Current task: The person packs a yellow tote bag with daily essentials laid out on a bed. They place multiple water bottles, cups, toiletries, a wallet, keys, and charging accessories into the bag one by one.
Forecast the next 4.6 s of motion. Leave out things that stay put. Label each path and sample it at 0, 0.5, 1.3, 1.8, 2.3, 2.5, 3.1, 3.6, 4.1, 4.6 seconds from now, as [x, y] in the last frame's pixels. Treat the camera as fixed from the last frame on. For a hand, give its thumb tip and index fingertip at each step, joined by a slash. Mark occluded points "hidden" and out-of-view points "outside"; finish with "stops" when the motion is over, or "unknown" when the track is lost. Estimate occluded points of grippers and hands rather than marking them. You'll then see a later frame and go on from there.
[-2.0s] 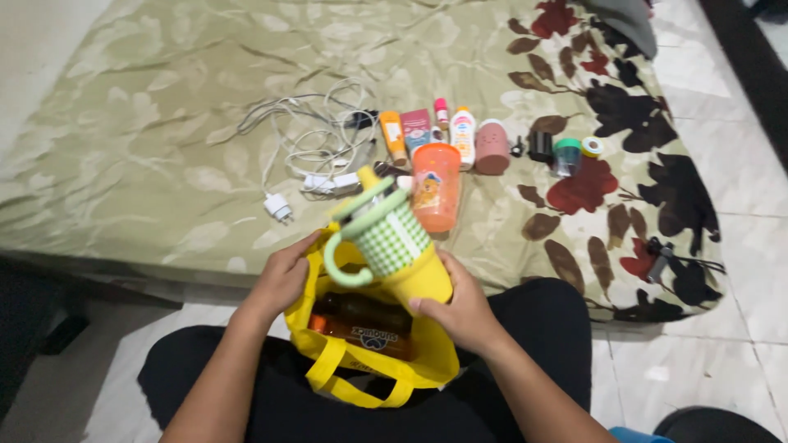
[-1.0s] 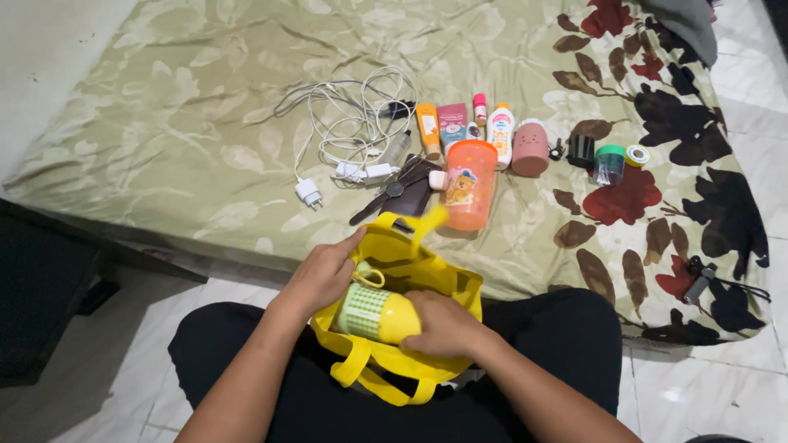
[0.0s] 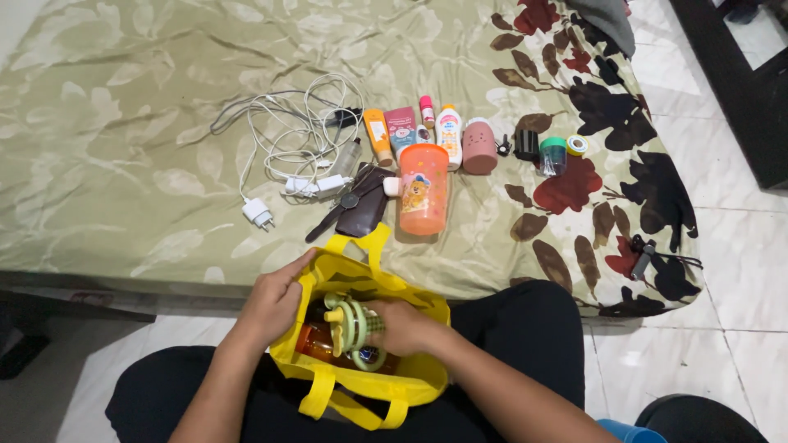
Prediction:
yellow tote bag: [359, 335] [361, 331] [350, 326] [348, 322] [349, 324] [349, 323] [352, 324] [357, 344] [363, 327] [350, 339]
orange cup with bear print: [424, 190] [424, 189] [480, 149] [543, 127] [501, 151] [482, 158] [452, 179] [375, 288] [342, 335] [317, 350]
left hand: [295, 283]/[313, 249] [292, 285]/[311, 251] [283, 286]/[299, 252] [281, 282]/[297, 250] [281, 280]/[297, 250] [282, 280]/[298, 250] [288, 277]/[303, 246] [296, 269]/[309, 242] [295, 274]/[311, 242] [287, 280]/[303, 247]
right hand: [369, 336]/[362, 307] [414, 214]/[454, 197] [485, 225]/[476, 186] [545, 234]/[511, 171] [490, 242]/[508, 178] [459, 243]/[513, 183] [439, 262]/[490, 198] [426, 351]/[412, 275] [391, 365]/[375, 307] [358, 405]/[342, 319]

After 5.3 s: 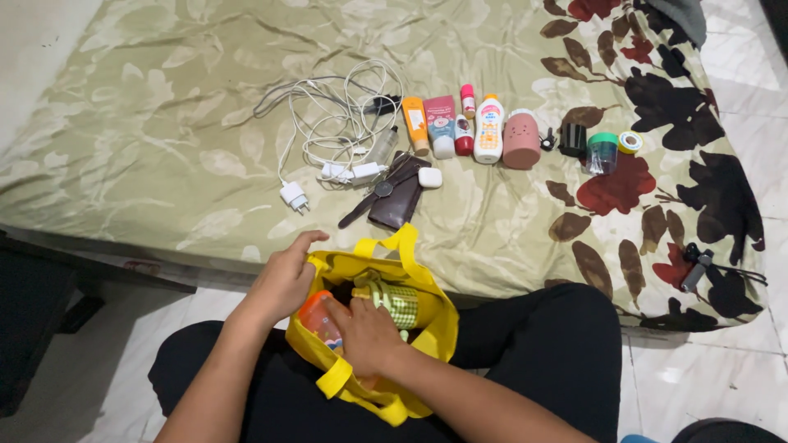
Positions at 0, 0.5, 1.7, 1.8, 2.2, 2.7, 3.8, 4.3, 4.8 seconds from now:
yellow tote bag: [373, 330] [376, 326] [351, 326] [353, 325] [355, 320] [356, 314] [367, 311] [371, 311] [380, 315]
orange cup with bear print: [327, 322] [352, 337] stops
pink cat-face bottle: [521, 138] [521, 138] [514, 148] [514, 146] [522, 147] [525, 132] [386, 209] [392, 213] [404, 267]
left hand: [307, 265]/[320, 237] [315, 278]/[332, 272] [292, 296]/[306, 282] [293, 297]/[307, 283] [302, 287]/[315, 274] [303, 266]/[319, 250] [323, 252]/[338, 235] [327, 254]/[339, 235] [331, 252]/[345, 230]
right hand: [343, 357]/[329, 296] [372, 333]/[371, 293] [504, 167]/[539, 164] [500, 166]/[528, 165] [510, 171]/[530, 167] [509, 173]/[529, 152] [391, 262]/[406, 205] [398, 263]/[412, 209] [423, 299]/[422, 265]

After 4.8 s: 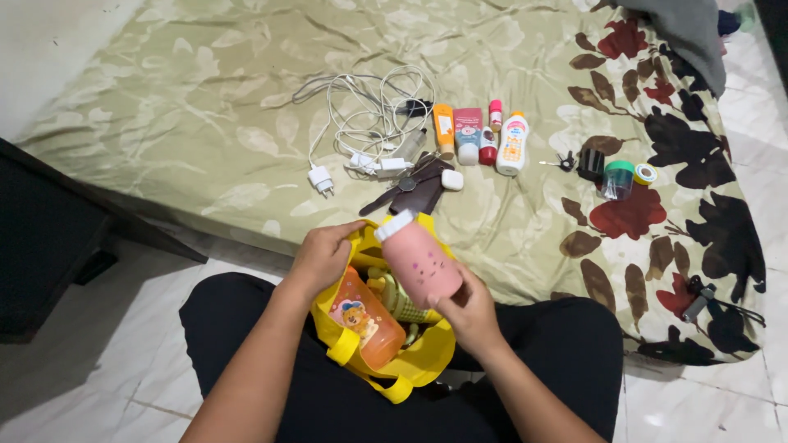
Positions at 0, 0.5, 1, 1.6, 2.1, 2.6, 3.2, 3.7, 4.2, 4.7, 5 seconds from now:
pink cat-face bottle: [419, 260] [378, 273] [381, 262] [387, 251] stops
white baby bottle with orange cap: [512, 143] [512, 143] [512, 143] [512, 143] [512, 143] [512, 145] [511, 147] [502, 119] [519, 103] [452, 187] [412, 269]
left hand: [346, 240]/[362, 221] [347, 243]/[367, 225] [347, 245]/[366, 228] [357, 252]/[362, 245] [354, 257]/[358, 250] [348, 263]/[350, 257] [346, 254]/[350, 248] [352, 240]/[357, 236] [358, 236]/[360, 232] [366, 230]/[367, 228] [364, 226]/[366, 224]
right hand: [429, 296]/[432, 265] [392, 292]/[401, 258] [395, 280]/[403, 247] [453, 237]/[456, 223] [515, 203]/[526, 200] [501, 178]/[510, 188] [503, 186]/[501, 187] [484, 192]/[482, 173] [491, 194]/[491, 161] [479, 244]/[465, 218] [458, 281]/[441, 270]

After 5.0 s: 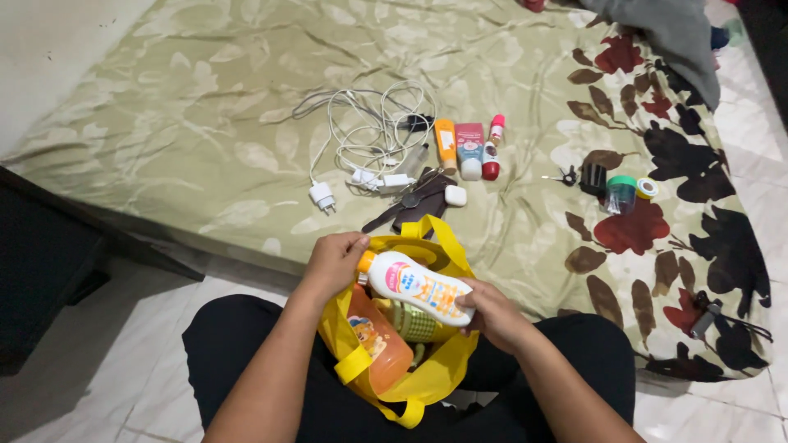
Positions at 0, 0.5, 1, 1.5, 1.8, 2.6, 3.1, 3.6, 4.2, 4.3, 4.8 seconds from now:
yellow tote bag: [396, 322] [394, 329] [381, 331] [368, 336] [355, 337] [331, 330] [338, 321] [361, 317] [372, 314] stops
white baby bottle with orange cap: [417, 288] [384, 299] [374, 308] [415, 335] stops
clear jar with green lid: [619, 194] [619, 194] [619, 194] [619, 194] [619, 194] [612, 202] [613, 203] [595, 173] [560, 149] [553, 151] [529, 160]
left hand: [366, 242]/[367, 240] [354, 243]/[356, 244] [332, 243]/[334, 242] [312, 252]/[314, 251] [293, 258]/[296, 258] [259, 261]/[265, 261] [273, 259]/[276, 260] [306, 248]/[307, 246] [327, 239]/[330, 238] [329, 239]/[332, 238] [334, 238]/[337, 237]
right hand: [462, 297]/[444, 285] [414, 305]/[409, 293] [401, 328]/[412, 296] [444, 291]/[442, 270] [570, 231]/[575, 223] [591, 214]/[624, 218] [590, 216]/[625, 215] [555, 198]/[600, 187] [496, 187]/[569, 164] [489, 190]/[565, 164] [472, 199]/[545, 170]

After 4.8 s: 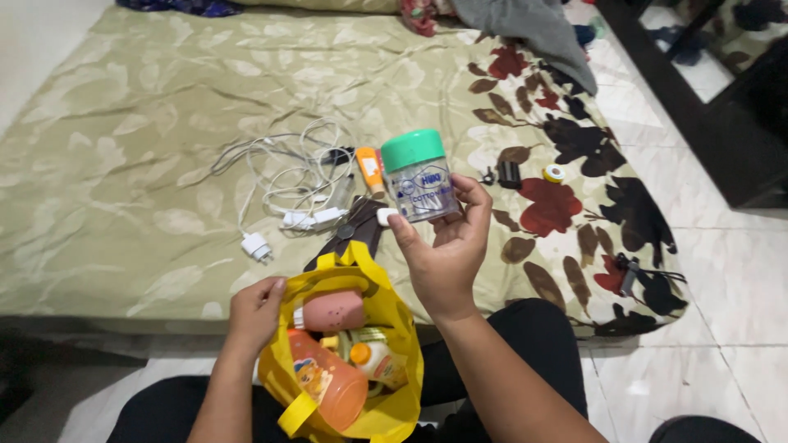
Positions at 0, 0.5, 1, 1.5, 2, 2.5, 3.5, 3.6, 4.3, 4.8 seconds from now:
yellow tote bag: [340, 352] [344, 355] [346, 353] [348, 355] [340, 368] [332, 368] [342, 343] stops
clear jar with green lid: [420, 176] [372, 236] [350, 315] [331, 331] stops
small yellow and white tape roll: [553, 174] [553, 174] [553, 174] [553, 174] [553, 174] [553, 174] [550, 183] [545, 175] [539, 186] [497, 176]
left hand: [282, 283]/[286, 282] [291, 276]/[294, 274] [292, 274]/[297, 274] [289, 280]/[292, 278] [274, 295]/[278, 293] [285, 305]/[288, 299] [371, 255]/[375, 249] [371, 258]/[376, 252] [372, 261]/[377, 257] [391, 244]/[397, 236]
right hand: [393, 218]/[451, 178] [369, 274]/[411, 226] [358, 340]/[371, 299] [342, 355]/[348, 311] [426, 259]/[431, 237] [511, 214]/[516, 206] [538, 205]/[558, 186] [536, 203]/[559, 176] [531, 197]/[545, 186] [483, 195]/[502, 161]

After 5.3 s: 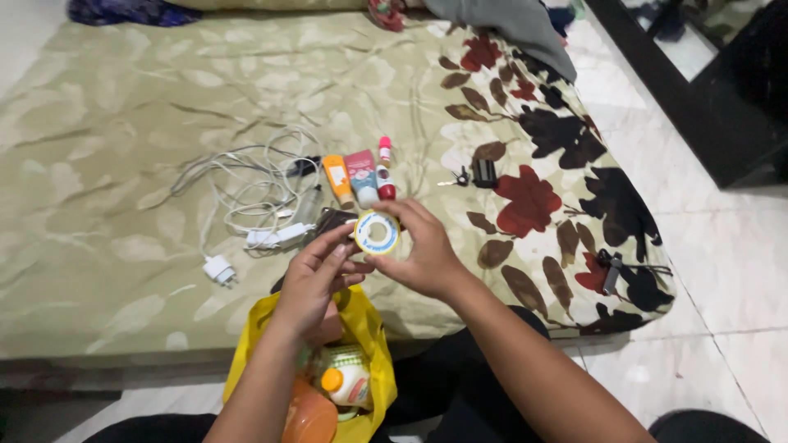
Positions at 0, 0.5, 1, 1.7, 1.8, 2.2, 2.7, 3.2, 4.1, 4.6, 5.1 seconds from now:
small yellow and white tape roll: [377, 233] [307, 277] [314, 305] [330, 343] [328, 346] [337, 349] [349, 353] stops
small black charger case: [484, 174] [484, 174] [484, 174] [484, 174] [484, 174] [484, 174] [484, 174] [484, 174] [482, 180] [478, 195] [426, 202]
left hand: [342, 250]/[352, 228] [295, 276]/[299, 254] [304, 299]/[309, 281] [312, 329]/[313, 318] [313, 325]/[313, 314] [319, 309]/[324, 298] [379, 251]/[384, 242] [450, 221]/[449, 213] [475, 208]/[470, 191] [460, 214]/[461, 203] [388, 215]/[400, 203]
right hand: [371, 256]/[375, 205] [317, 297]/[312, 243] [321, 326]/[316, 274] [344, 361]/[328, 320] [346, 362]/[328, 321] [344, 350]/[334, 321] [434, 235]/[438, 221] [491, 205]/[507, 198] [482, 198]/[491, 190] [481, 206]/[478, 207] [431, 218]/[430, 211]

